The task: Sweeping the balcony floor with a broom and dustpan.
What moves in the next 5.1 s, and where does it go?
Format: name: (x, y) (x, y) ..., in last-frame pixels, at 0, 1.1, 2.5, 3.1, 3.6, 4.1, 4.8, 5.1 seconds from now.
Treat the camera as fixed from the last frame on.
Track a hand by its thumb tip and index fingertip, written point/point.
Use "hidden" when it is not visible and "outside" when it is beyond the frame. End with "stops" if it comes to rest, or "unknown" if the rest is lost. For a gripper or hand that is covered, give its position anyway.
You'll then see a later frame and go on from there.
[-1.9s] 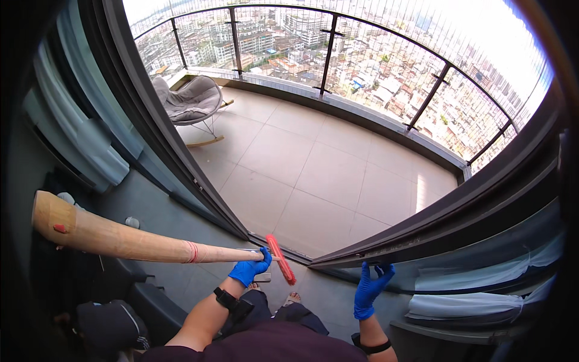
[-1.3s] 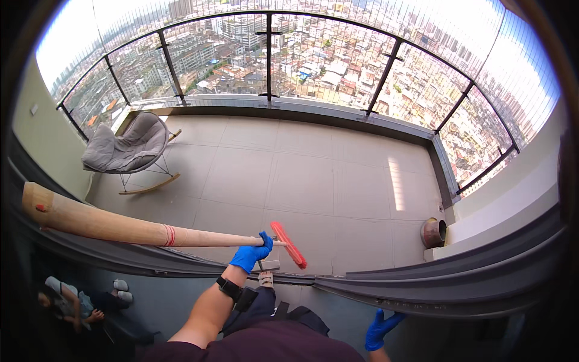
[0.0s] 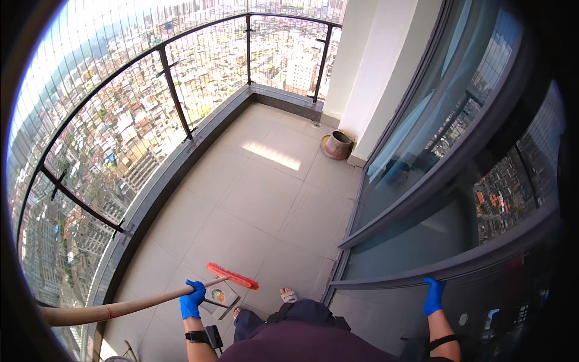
red broom with wooden handle: (179, 293) (148, 271) (191, 275) (234, 280) (292, 281) (328, 247) (290, 169) (280, 138)
gray long-handled dustpan: (219, 300) (184, 293) (183, 277) (193, 286) (189, 303) (200, 301) hidden hidden
sliding glass door: (421, 237) (419, 289) (425, 266) (425, 266) (425, 266) (425, 266) (425, 266) hidden
left hand: (186, 283)/(192, 281) (150, 268)/(158, 269) (204, 270)/(205, 273) (184, 295)/(182, 295) (179, 316)/(179, 314) (178, 327)/(173, 328) (189, 129)/(189, 132) (248, 41)/(245, 44)
right hand: (428, 267)/(430, 265) (418, 353)/(428, 347) (237, 270)/(231, 274) (233, 271)/(236, 276) (295, 276)/(295, 281) (323, 239)/(323, 244) (295, 170)/(296, 168) (286, 134)/(288, 133)

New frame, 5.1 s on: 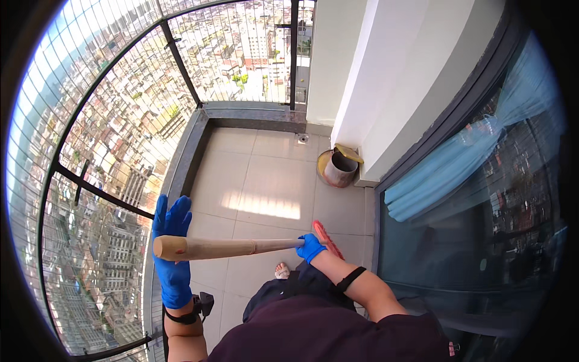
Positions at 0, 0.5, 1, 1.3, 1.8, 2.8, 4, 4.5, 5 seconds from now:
red broom with wooden handle: (291, 243) (270, 138) (264, 86) (285, 70) (299, 65) (281, 67) (258, 83) (240, 92) (185, 128)
left hand: (167, 271)/(163, 196) (189, 101)/(191, 122) (216, 21)/(215, 35) (271, 3)/(264, 13) (284, 5)/(280, 9) (254, 3)/(251, 7) (215, 31)/(215, 36) (189, 56)/(191, 63) (157, 63)/(158, 73)
right hand: (298, 233)/(300, 233) (268, 158)/(269, 161) (274, 121)/(275, 123) (291, 110)/(293, 111) (300, 102)/(301, 102) (279, 105)/(279, 105) (256, 118)/(254, 117) (248, 122)/(250, 123) (191, 169)/(193, 168)

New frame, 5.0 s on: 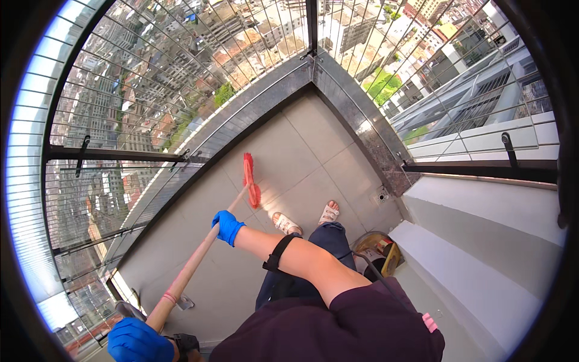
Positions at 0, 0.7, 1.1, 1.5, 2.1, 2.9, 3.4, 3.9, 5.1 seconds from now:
red broom with wooden handle: (212, 235) (269, 147) (242, 106) (229, 109) (169, 190) (191, 244) (158, 260) (166, 220) (123, 244)
left hand: (132, 356)/(140, 350) (156, 139)/(158, 163) (133, 115)/(138, 138) (114, 120)/(121, 143) (76, 234)/(85, 253) (117, 289)/(124, 298) (103, 316)/(112, 323) (111, 274)/(117, 280) (126, 320)/(128, 320)
right hand: (220, 212)/(221, 215) (293, 154)/(294, 152) (271, 112)/(268, 115) (261, 123)/(261, 128) (197, 192)/(195, 195) (231, 219)/(230, 221) (196, 232)/(197, 233) (202, 210)/(200, 213) (126, 251)/(127, 254)

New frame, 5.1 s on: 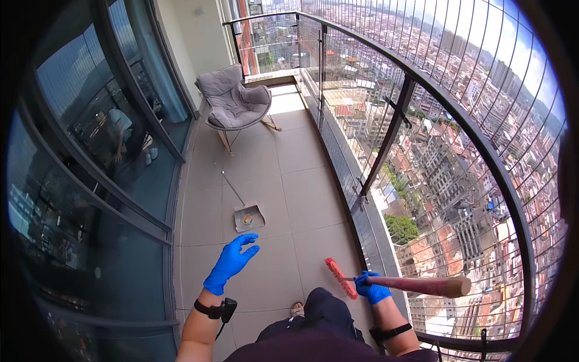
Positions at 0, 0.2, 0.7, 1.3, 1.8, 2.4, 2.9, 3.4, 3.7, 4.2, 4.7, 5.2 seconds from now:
red broom with wooden handle: (375, 281) (374, 247) (341, 153) (329, 109) (319, 78) (298, 60) (262, 54) (228, 50) (218, 58) stops
left hand: (257, 250)/(253, 239) (249, 250)/(243, 245) (237, 284)/(233, 282) (251, 116)/(251, 120) (261, 154)/(260, 158) (253, 67)/(253, 68) (251, 37)/(247, 38) (235, 26)/(232, 29) (230, 36)/(229, 36) (225, 38)/(224, 37) (231, 39)/(229, 39) (230, 38)/(229, 38)
right hand: (363, 271)/(358, 271) (366, 235)/(356, 239) (336, 147)/(330, 149) (328, 107)/(324, 109) (313, 77)/(310, 79) (292, 60)/(289, 62) (253, 57)/(254, 56) (228, 71)/(229, 71) (213, 78)/(215, 77) (211, 76)/(212, 76) (216, 77)/(216, 77) (216, 76)/(217, 75)

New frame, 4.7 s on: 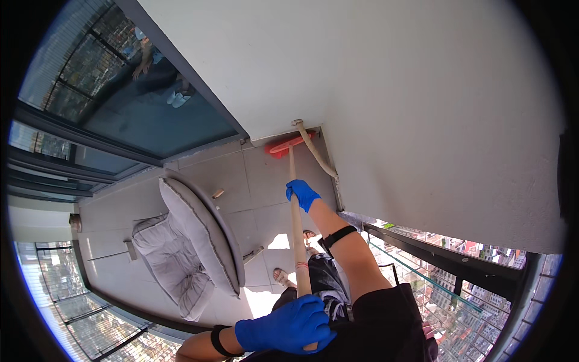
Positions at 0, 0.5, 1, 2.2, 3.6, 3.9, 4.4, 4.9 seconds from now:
red broom with wooden handle: (295, 206) (302, 204) (264, 229) (221, 220) (212, 208) (226, 218) (262, 176) (316, 175)
left hand: (323, 327)/(316, 325) (312, 334)/(310, 330) (261, 355)/(252, 351) (273, 341)/(262, 337) (225, 306)/(211, 306) (257, 330)/(248, 325) (162, 282)/(158, 276) (233, 281)/(243, 273)
right hand: (288, 180)/(290, 181) (291, 183)/(295, 185) (274, 193)/(277, 195) (220, 200)/(221, 201) (216, 188)/(217, 188) (229, 207)/(233, 208) (263, 178)/(267, 182) (298, 185)/(295, 183)

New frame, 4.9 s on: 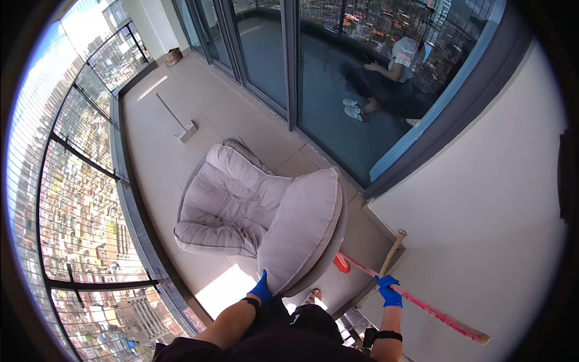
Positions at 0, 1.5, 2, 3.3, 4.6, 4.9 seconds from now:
red broom with wooden handle: (394, 289) (366, 327) (351, 230) (333, 140) (316, 134) (319, 124)
gray cushioned rocking chair: (262, 215) (226, 154) (235, 159) stops
left hand: (267, 275)/(271, 274) (216, 208)/(230, 208) (303, 268)/(322, 202) (322, 81)/(309, 91) (307, 61)/(295, 74) (364, 118)/(353, 118)
right hand: (381, 281)/(380, 278) (368, 306)/(360, 304) (346, 229)/(346, 232) (319, 156)/(323, 159) (292, 149)/(290, 149) (291, 133)/(290, 134)

